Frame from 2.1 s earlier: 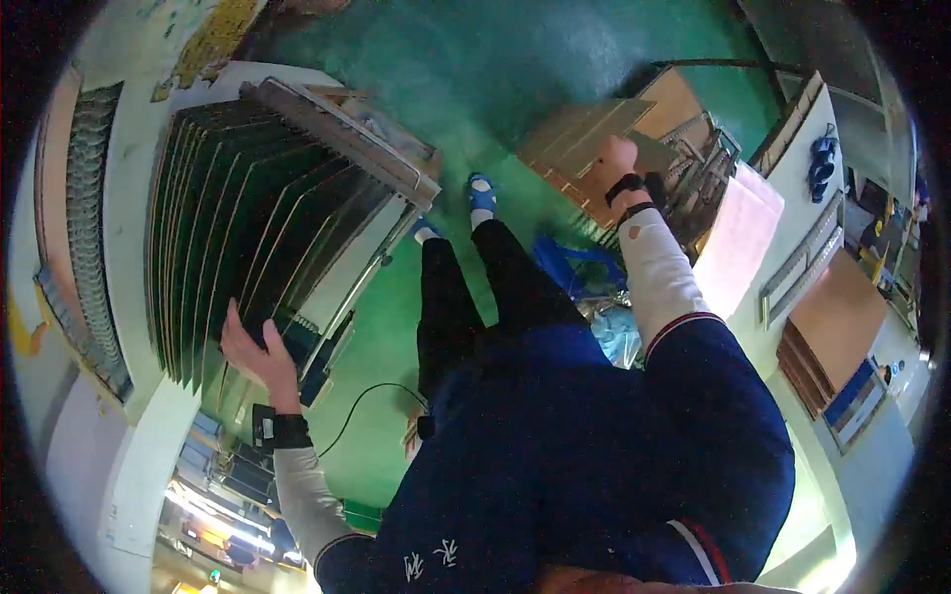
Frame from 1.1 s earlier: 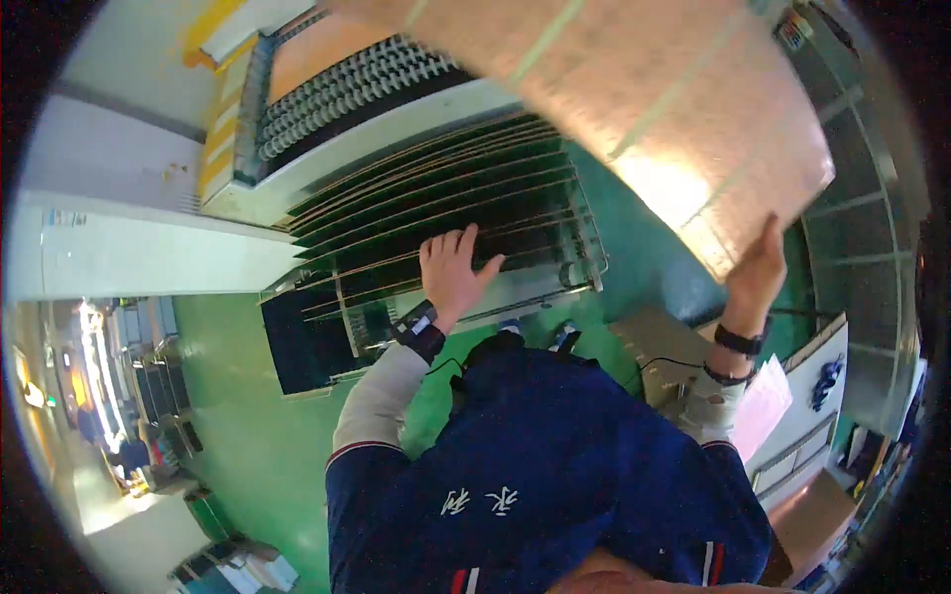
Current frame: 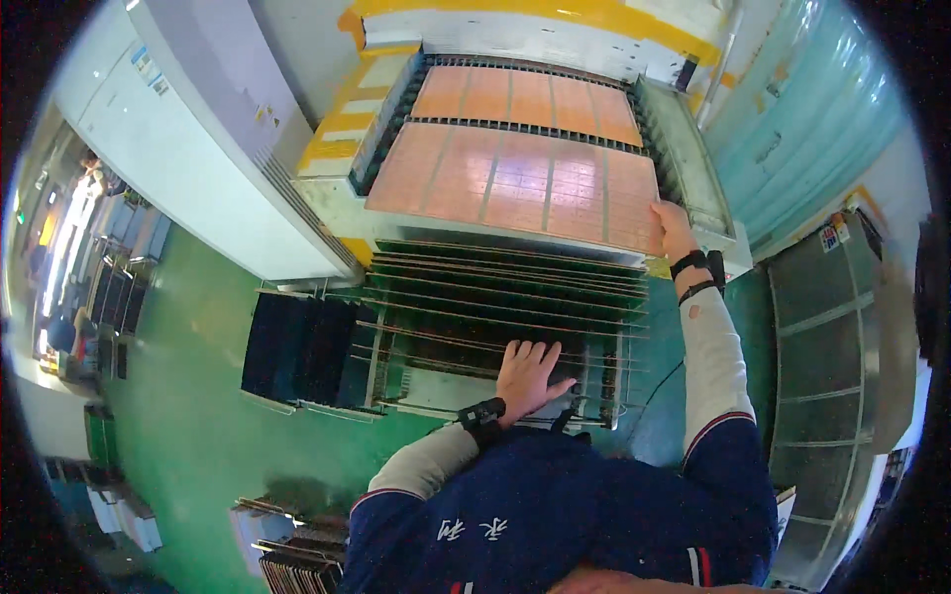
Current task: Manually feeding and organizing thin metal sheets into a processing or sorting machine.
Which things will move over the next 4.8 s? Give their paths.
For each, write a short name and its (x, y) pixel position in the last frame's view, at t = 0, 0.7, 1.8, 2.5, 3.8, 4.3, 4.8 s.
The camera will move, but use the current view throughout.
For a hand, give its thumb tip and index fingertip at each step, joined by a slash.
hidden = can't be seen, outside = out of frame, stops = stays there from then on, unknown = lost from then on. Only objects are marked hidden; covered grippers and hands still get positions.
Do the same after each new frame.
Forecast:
copper circuit panel: (516, 181) (520, 173) (533, 159) stops
copper circuit panel: (628, 483) (628, 483) (628, 483) (628, 483) (610, 500) stops
left hand: (572, 381)/(558, 344) (570, 383)/(558, 346) (551, 381)/(545, 340) (534, 372)/(538, 339) (521, 371)/(509, 335) (532, 375)/(517, 336) (536, 376)/(519, 337)
right hand: (650, 202)/(649, 206) (567, 235)/(575, 207) (723, 300)/(723, 300) (622, 494)/(625, 497) (651, 525)/(658, 524) stops

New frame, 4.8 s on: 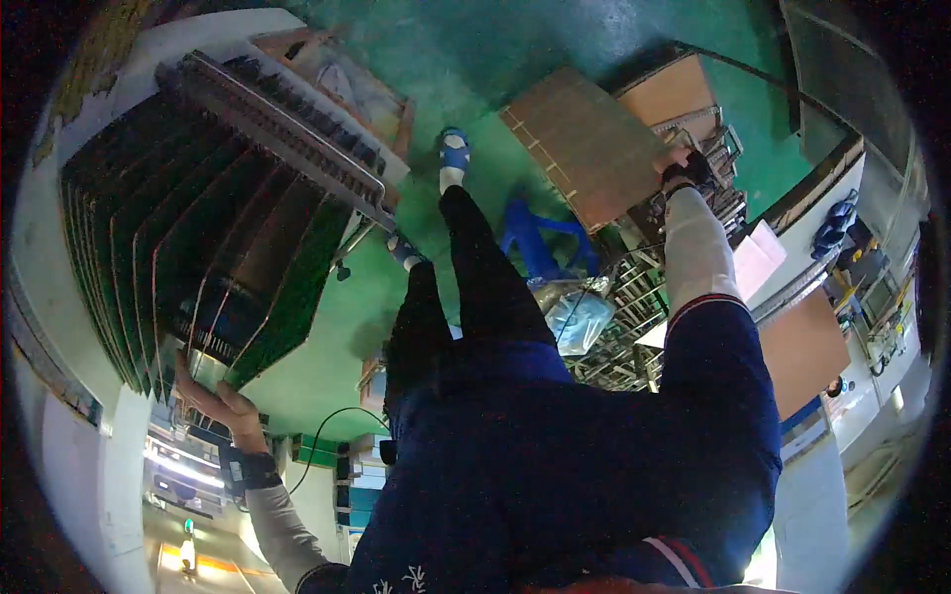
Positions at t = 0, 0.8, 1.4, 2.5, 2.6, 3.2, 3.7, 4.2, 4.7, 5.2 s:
copper circuit panel: (585, 146) (588, 147) (589, 151) (574, 139) (582, 139) (707, 77) hidden hidden (49, 345) (30, 241)
left hand: (216, 383)/(177, 355) (214, 384)/(177, 361) (219, 378)/(181, 352) (218, 374)/(179, 357) (219, 361)/(181, 345) (226, 345)/(183, 339) (226, 346)/(182, 338) (240, 408)/(197, 404) (246, 401)/(194, 383) (241, 390)/(193, 369)
right hand: (654, 160)/(666, 150) (658, 161)/(674, 151) (662, 172)/(667, 168) (587, 158)/(594, 155) (594, 154)/(602, 153) (727, 167)/(739, 152) (808, 328)/(824, 290) (755, 320)/(824, 240) unknown

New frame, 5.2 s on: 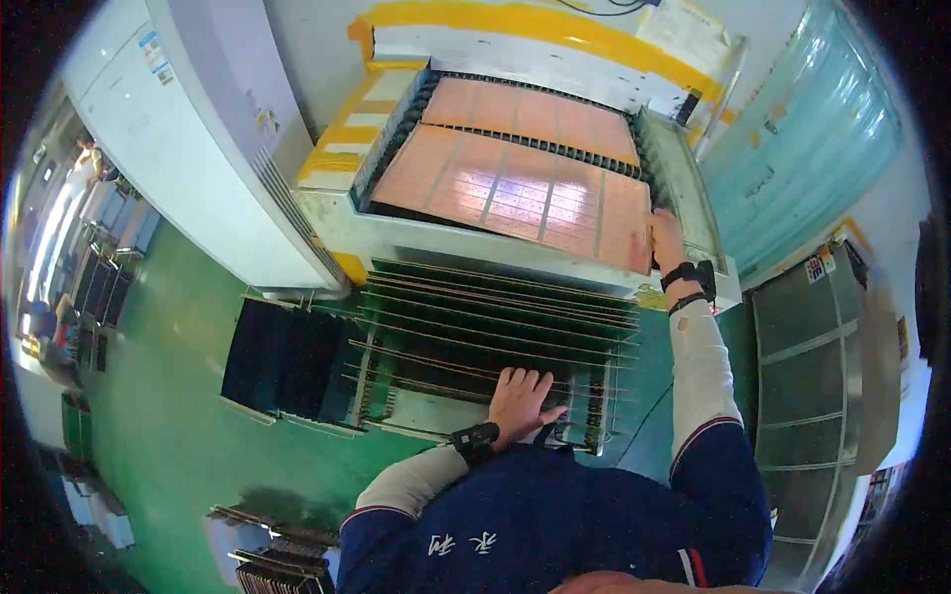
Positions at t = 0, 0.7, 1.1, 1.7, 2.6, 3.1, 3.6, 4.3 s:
copper circuit panel: (517, 193) (531, 188) (550, 204) (598, 226) stops
left hand: (563, 407)/(550, 374) (564, 411)/(553, 378) (558, 416)/(549, 381) (540, 408)/(540, 379) (512, 392)/(508, 363) stops
right hand: (642, 220)/(639, 221) (578, 239)/(587, 224) (600, 256)/(610, 242) (636, 510)/(636, 514) (619, 549)/(621, 551) (625, 557)/(626, 559) (631, 553)/(632, 554) (642, 546)/(643, 548)

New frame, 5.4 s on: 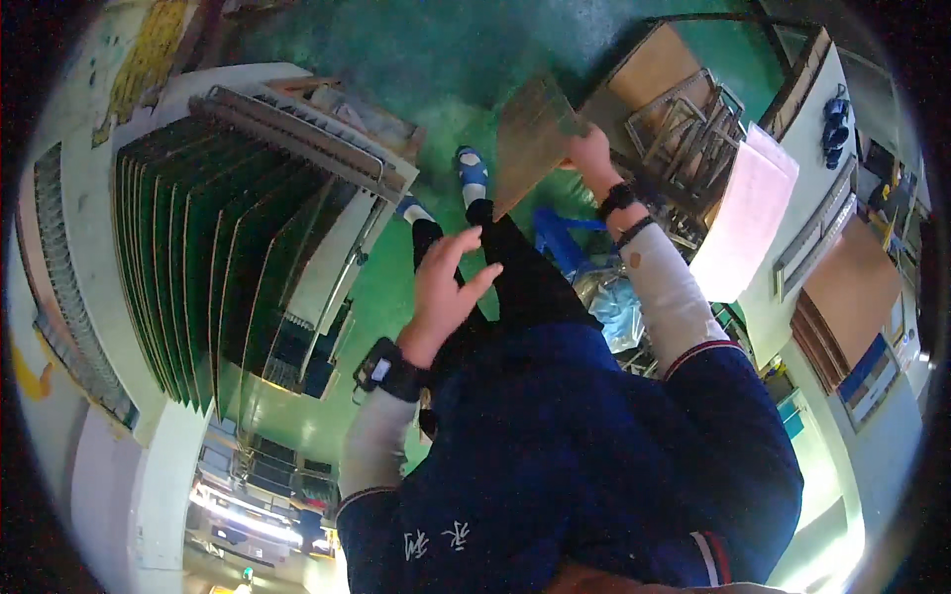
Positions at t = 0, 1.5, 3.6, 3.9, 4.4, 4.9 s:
copper circuit panel: (532, 141) (471, 123) outside (43, 250) (84, 306) (84, 289)
grid-patterned copper circuit panel: hidden hidden (472, 208) (425, 271) (291, 309) (257, 331)
left hand: (494, 273)/(475, 233) (477, 143)/(468, 126) (390, 254)/(400, 232) (325, 311)/(336, 282) (258, 338)/(274, 306) (235, 350)/(251, 316)
right hand: (558, 139)/(564, 129) (480, 86)/(476, 102) (831, 142)/(845, 103) unknown

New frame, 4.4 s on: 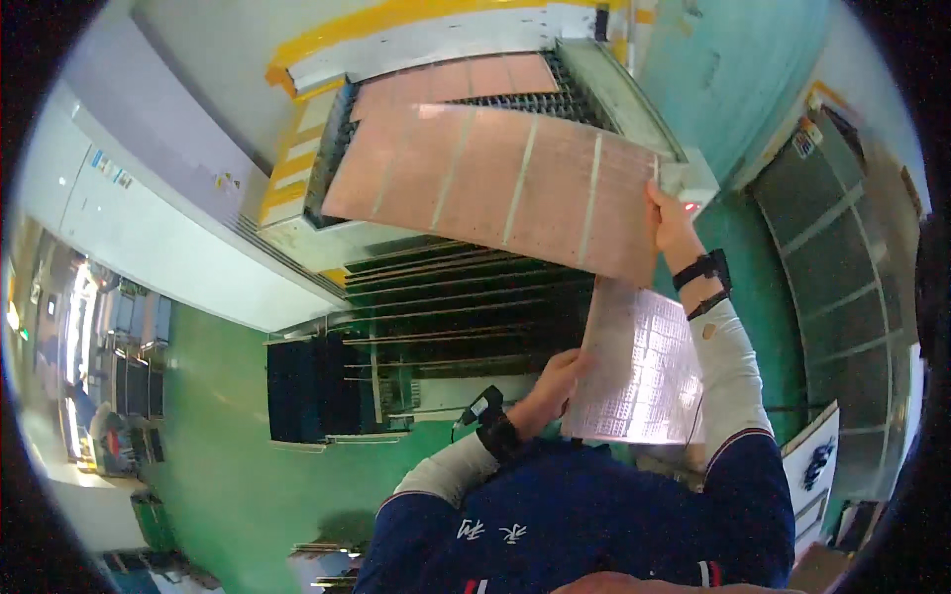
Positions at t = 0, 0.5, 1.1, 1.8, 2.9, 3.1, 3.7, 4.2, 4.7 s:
copper circuit panel: (498, 181) (452, 163) (449, 138) (525, 131) stops
grid-patterned copper circuit panel: (639, 364) (618, 353) (614, 352) (644, 345) (705, 372) (719, 375) (749, 368) (751, 357) (722, 354)
left hand: (593, 356)/(604, 358) (574, 344)/(588, 346) (570, 340)/(583, 344) (552, 335)/(561, 334) (553, 352)/(552, 330) (555, 348)/(558, 332) (549, 346)/(552, 331) (566, 361)/(564, 332) (572, 347)/(572, 328)
right hand: (655, 180)/(653, 190) (588, 122)/(591, 130) (495, 198)/(499, 171) (758, 295)/(756, 298) (788, 429)/(784, 409) (803, 428)/(801, 406) (832, 421)/(835, 396) (826, 404)/(828, 386) (804, 391)/(801, 375)

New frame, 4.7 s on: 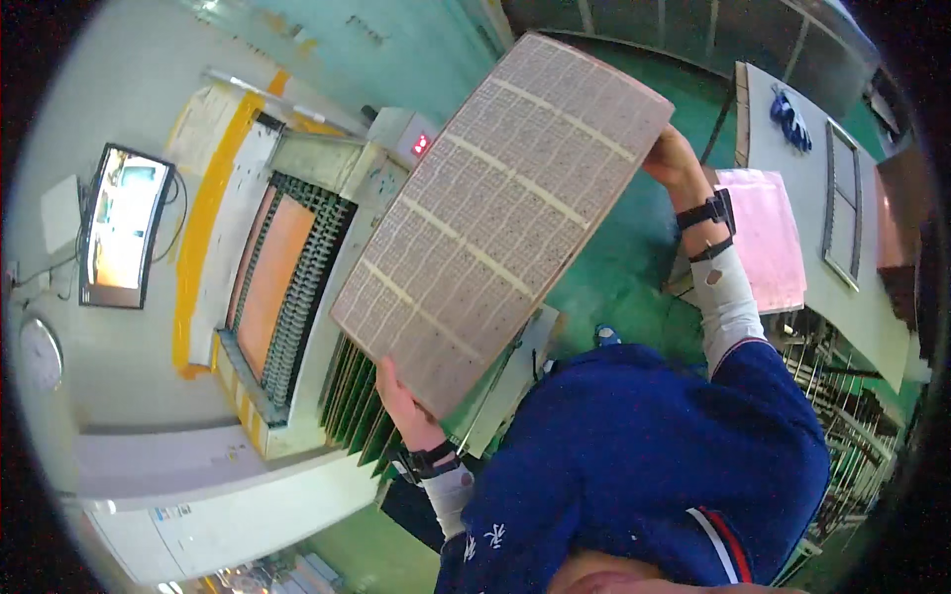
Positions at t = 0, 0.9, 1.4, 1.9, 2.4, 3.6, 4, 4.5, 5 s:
pale copper circuit panel: hidden hidden hidden hidden hidden hidden (308, 352) (295, 311) (288, 322)
grid-patterned copper circuit panel: (498, 223) (531, 188) (521, 191) (482, 221) (423, 233) (301, 320) (176, 465) (249, 553) (280, 557)
left hand: (385, 361)/(394, 342) (423, 313)/(422, 305) (410, 312)/(390, 302) (535, 294)/(497, 229) (482, 299)/(428, 254) (270, 375)/(257, 366) (187, 510)/(183, 510) outside outside
right hand: (646, 116)/(627, 111) (703, 122)/(690, 108) (689, 134)/(672, 124) (628, 164)/(611, 156) (545, 179)/(525, 174) (353, 260)/(347, 255) (355, 258)/(352, 256) (344, 249)/(336, 242) (329, 244)/(331, 245)

